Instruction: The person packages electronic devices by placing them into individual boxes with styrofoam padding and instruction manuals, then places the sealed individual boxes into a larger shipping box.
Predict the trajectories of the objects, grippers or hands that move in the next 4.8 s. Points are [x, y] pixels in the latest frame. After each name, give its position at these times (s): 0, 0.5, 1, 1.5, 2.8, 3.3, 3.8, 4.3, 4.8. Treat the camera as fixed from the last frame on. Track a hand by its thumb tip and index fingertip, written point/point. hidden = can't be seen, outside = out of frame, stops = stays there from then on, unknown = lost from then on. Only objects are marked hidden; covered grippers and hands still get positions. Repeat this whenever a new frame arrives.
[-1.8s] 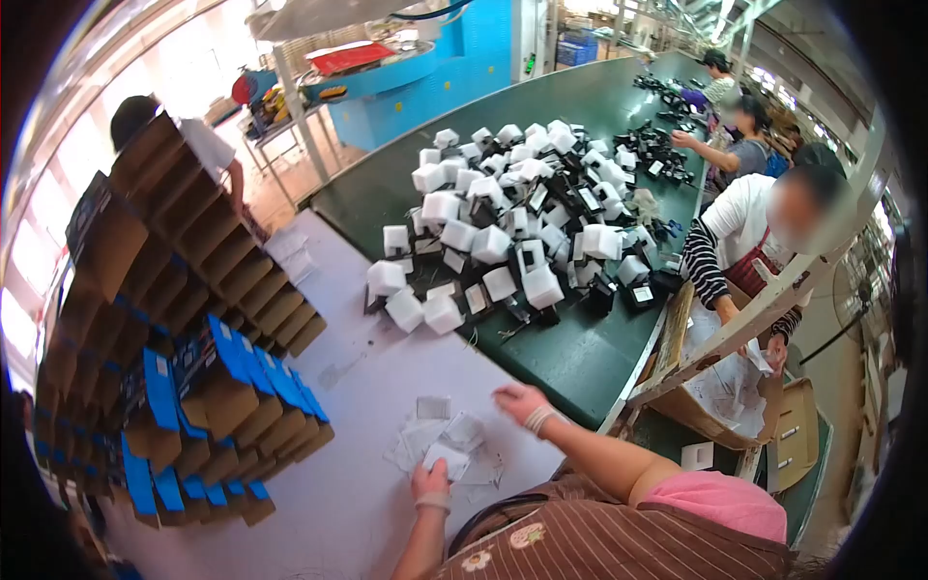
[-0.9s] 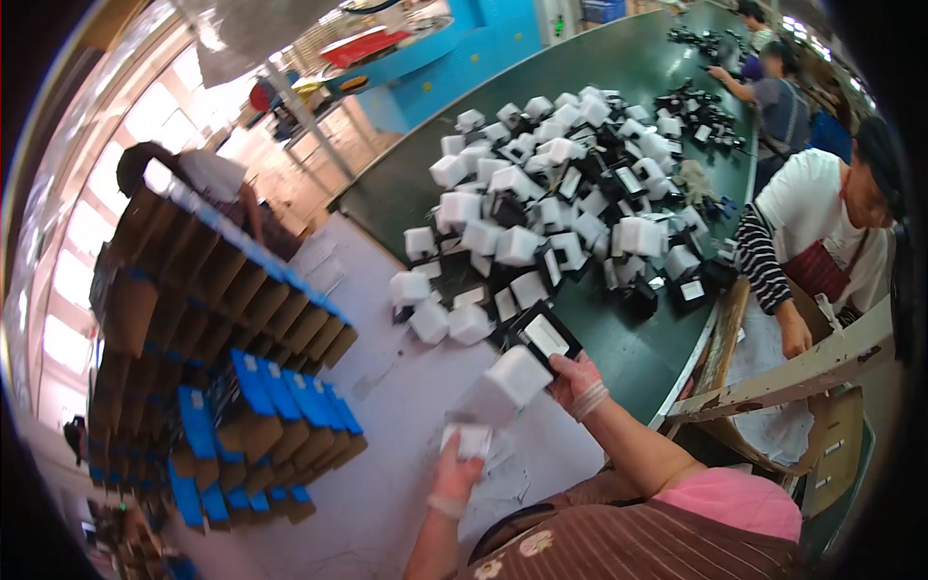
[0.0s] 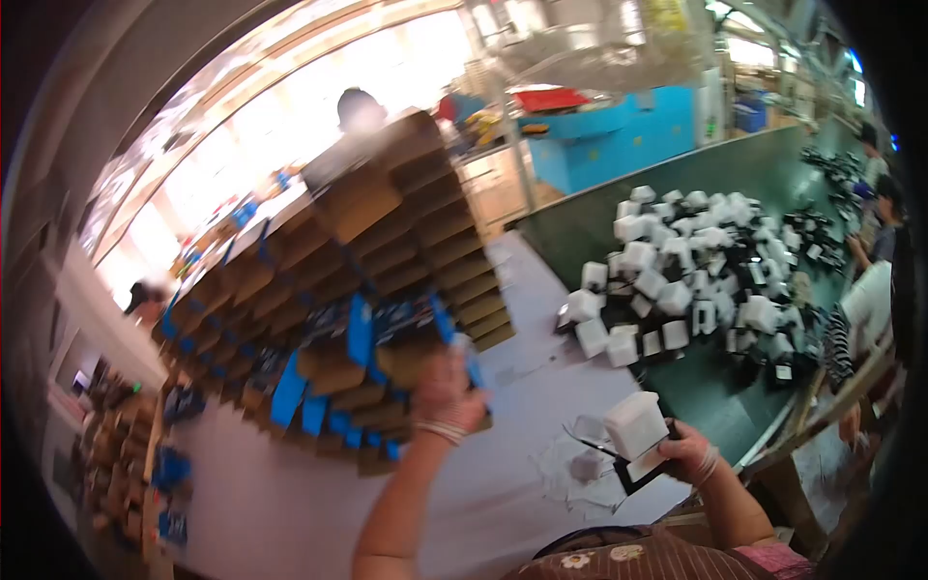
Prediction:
black floodlight with white foam: [635, 438] [680, 418] [517, 483] [500, 496] [476, 528] [485, 524] [495, 520] [498, 524] [500, 527]
blue product box: [409, 345] [427, 346] [546, 523] [547, 524] [516, 508] [512, 513] [518, 512] [517, 510] [527, 520]
white instruction manual packet: [463, 348] [464, 301] hidden hidden [463, 527] [479, 531] hidden hidden hidden
left hand: [483, 396]/[458, 353] [464, 317]/[461, 318] [501, 497]/[502, 500] [507, 516]/[502, 503] [492, 530]/[473, 523] [492, 540]/[485, 530] [530, 532]/[524, 518] [526, 535]/[525, 521] [490, 535]/[489, 525]
right hand: [662, 451]/[646, 424] [675, 437]/[669, 423] [548, 493]/[547, 471] [531, 507]/[524, 477] [530, 515]/[526, 510] [491, 521]/[475, 510] [531, 495]/[529, 490] [524, 508]/[524, 503] [538, 510]/[537, 492]

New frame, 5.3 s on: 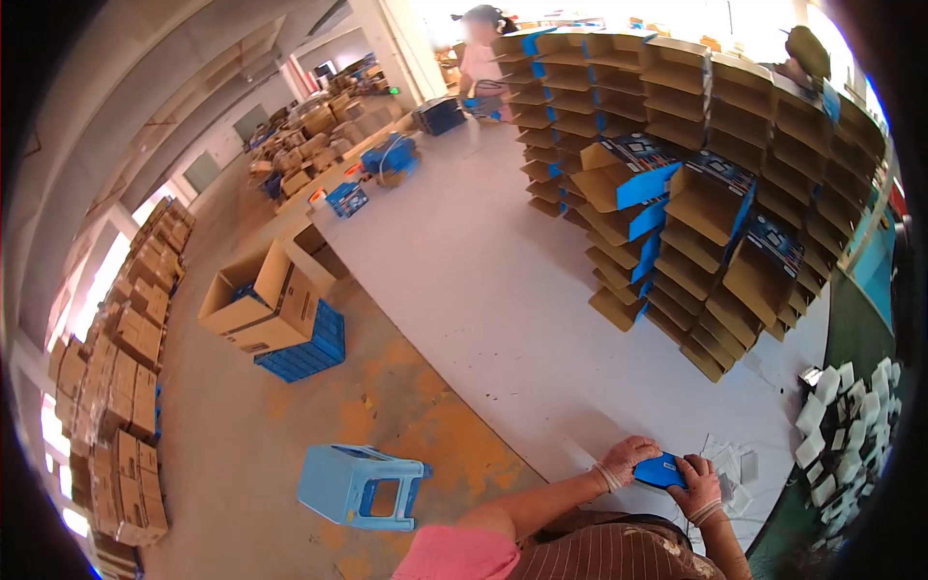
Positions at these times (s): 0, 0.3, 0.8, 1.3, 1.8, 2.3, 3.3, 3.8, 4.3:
blue product box: [660, 471] [665, 471] [672, 448] [613, 391] [602, 392] [645, 399] [629, 381] [628, 375] [624, 368]
left hand: [645, 472]/[658, 452] [643, 489]/[663, 465] [646, 462]/[647, 444] [579, 406]/[576, 356] [571, 393]/[570, 365] [606, 424]/[621, 397] [597, 423]/[608, 394] [604, 416]/[611, 387] [604, 415]/[607, 383]
right hand: [670, 494]/[680, 460] [668, 498]/[676, 466] [696, 487]/[713, 459] [727, 496]/[738, 492] [725, 497]/[733, 489] [633, 410]/[636, 396] [637, 401]/[637, 391] [633, 394]/[636, 388] [634, 388]/[634, 384]

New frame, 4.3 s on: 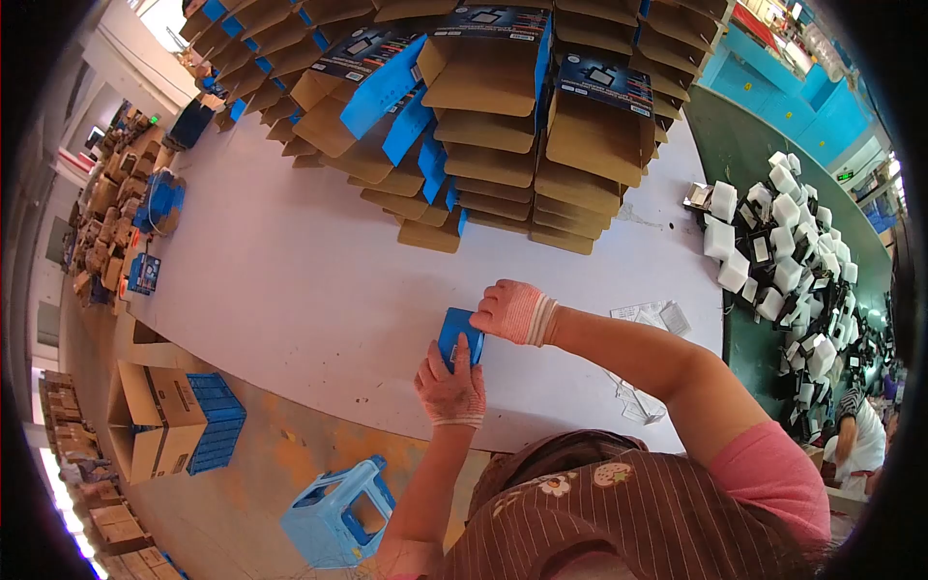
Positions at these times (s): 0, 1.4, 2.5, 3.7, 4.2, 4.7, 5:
black floodlight with white foam: hidden hidden [780, 305] [773, 303] [775, 352] [745, 422] [724, 424]
blue product box: [461, 339] [449, 344] [365, 341] stops
white instruction manual packet: hidden hidden [685, 367] [634, 389] [682, 344] [708, 350] [694, 334]
left hand: [478, 371]/[459, 339] [458, 375]/[447, 333] [418, 355]/[391, 326] [630, 380]/[630, 357] [689, 348]/[678, 330] [706, 425]/[704, 371] [688, 398]/[694, 343]
right hand: [494, 326]/[491, 322] [484, 333]/[483, 325] [692, 375]/[703, 353] [746, 293]/[741, 299] [751, 370]/[749, 359] [711, 413]/[704, 403] [690, 430]/[684, 413]

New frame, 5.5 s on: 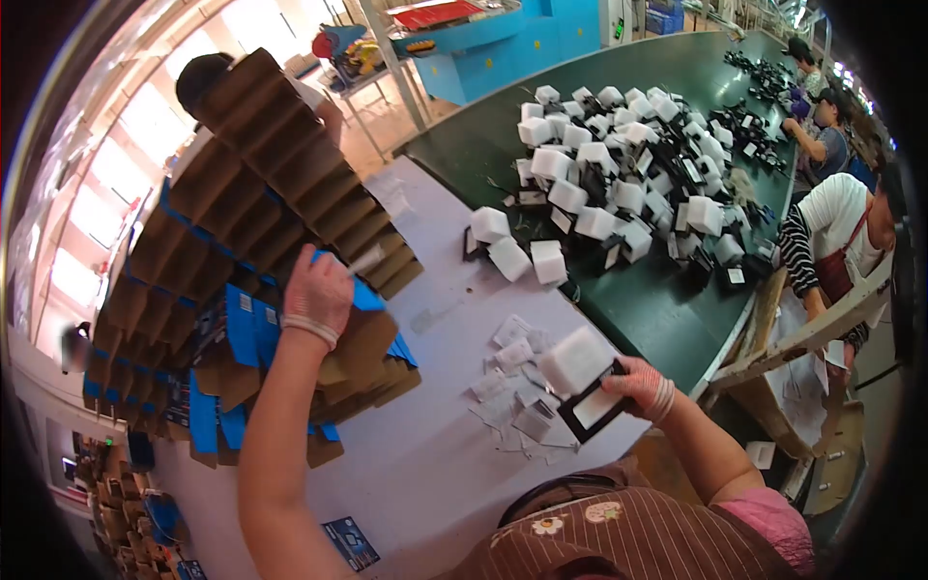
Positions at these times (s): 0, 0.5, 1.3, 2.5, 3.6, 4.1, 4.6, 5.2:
black floodlight with white foam: [587, 381] [455, 450] [434, 493] [425, 505] hidden [436, 503] [450, 499] [457, 504]
blue product box: [348, 326] [498, 473] [490, 490] [436, 481] [420, 518] [441, 498] [448, 497] [457, 504]
white instruction manual packet: [365, 261] [438, 441] [430, 470] [400, 516] [415, 520] hidden hidden hidden
left hand: [335, 293]/[338, 288] [447, 466]/[447, 464] [461, 499]/[454, 479] [437, 502]/[415, 499] [453, 531]/[437, 517] [489, 515]/[454, 493] [415, 528]/[402, 520] [443, 512]/[437, 508]
right hand: [605, 385]/[591, 374] [492, 454]/[476, 422] [456, 500]/[434, 475] [445, 483]/[438, 477] [420, 527]/[411, 514] [445, 488]/[443, 481] [470, 461]/[455, 452] [482, 505]/[451, 481]

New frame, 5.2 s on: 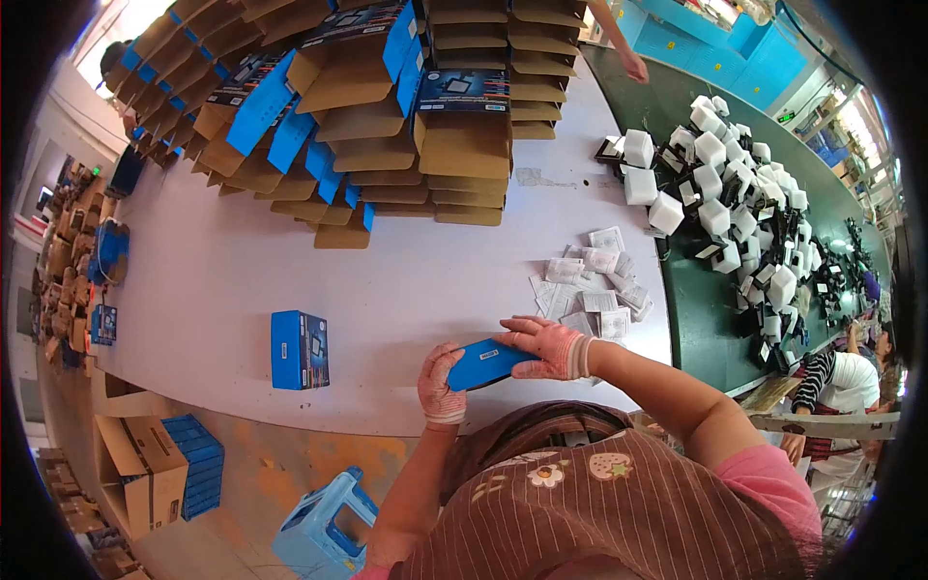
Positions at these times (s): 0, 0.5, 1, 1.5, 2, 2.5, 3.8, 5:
black floodlight with white foam: [664, 215] [664, 215] [664, 215] [664, 215] [658, 218] [673, 211] [663, 278] [528, 339]
blue product box: [487, 362] [488, 358] [459, 342] [342, 349] stops
blue product box: [464, 119] [464, 119] [464, 119] [464, 119] [464, 119] [464, 119] [469, 121] [514, 363]
white instruction manual packet: hidden hidden hidden [539, 284] [520, 332] [562, 314] [531, 114] [478, 317]
left hand: [462, 364]/[464, 356] [479, 389]/[478, 356] [460, 376]/[431, 338] [439, 349]/[412, 327] [514, 325]/[502, 306] [568, 324]/[556, 308] [516, 118]/[517, 112] [487, 349]/[498, 326]
right hand: [517, 377]/[499, 333] [515, 374]/[495, 345] [545, 316]/[548, 277] [556, 289]/[549, 273] [674, 221]/[667, 227] [696, 216]/[690, 219] [682, 294]/[659, 279] [554, 353]/[551, 332]

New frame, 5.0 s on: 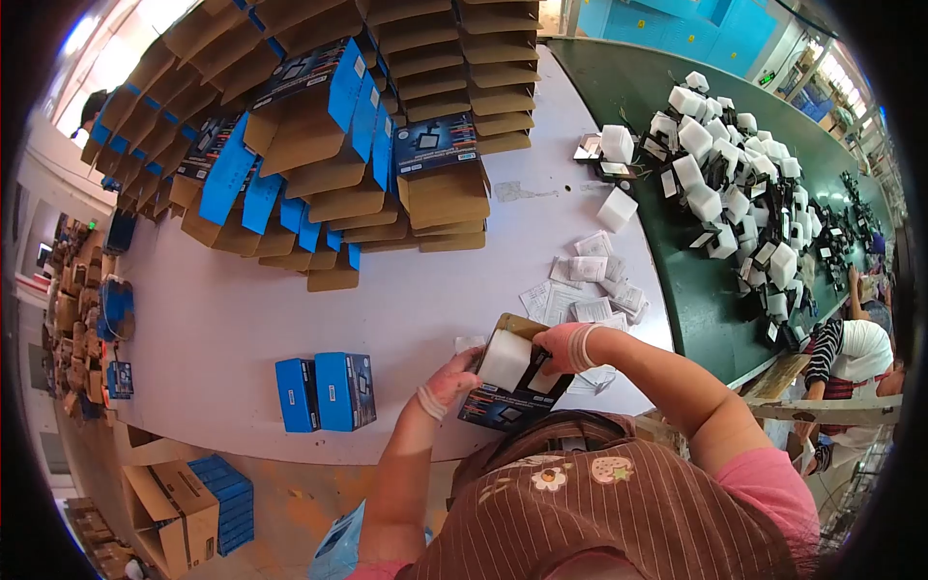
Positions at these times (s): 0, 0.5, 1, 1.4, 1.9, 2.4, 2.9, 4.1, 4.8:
black floodlight with white foam: [519, 364] [498, 362] [448, 369] [460, 370] [460, 376] [467, 372] [480, 370] hidden hidden
blue product box: [345, 390] [345, 390] [345, 390] [345, 390] [345, 390] [345, 390] [345, 390] [345, 390] [323, 383]
blue product box: [510, 386] [510, 385] [454, 358] [474, 355] [474, 363] [476, 362] [481, 365] [489, 368] [359, 387]
white instruction manual packet: [468, 347] [459, 352] [396, 367] [420, 365] [489, 359] hidden hidden hidden hidden
left hand: [480, 378]/[490, 352] [481, 373]/[486, 351] [439, 381]/[418, 359] [462, 378]/[435, 363] [511, 385]/[504, 364] [513, 396]/[498, 363] [453, 382]/[443, 366] [494, 405]/[475, 372] [277, 402]/[277, 389]
right hand: [546, 376]/[542, 354] [501, 384]/[506, 341] [482, 360]/[462, 343] [495, 362]/[490, 351] [498, 348]/[499, 340] [503, 347]/[499, 340] [509, 342]/[506, 323] [517, 382]/[488, 367] [347, 391]/[362, 374]

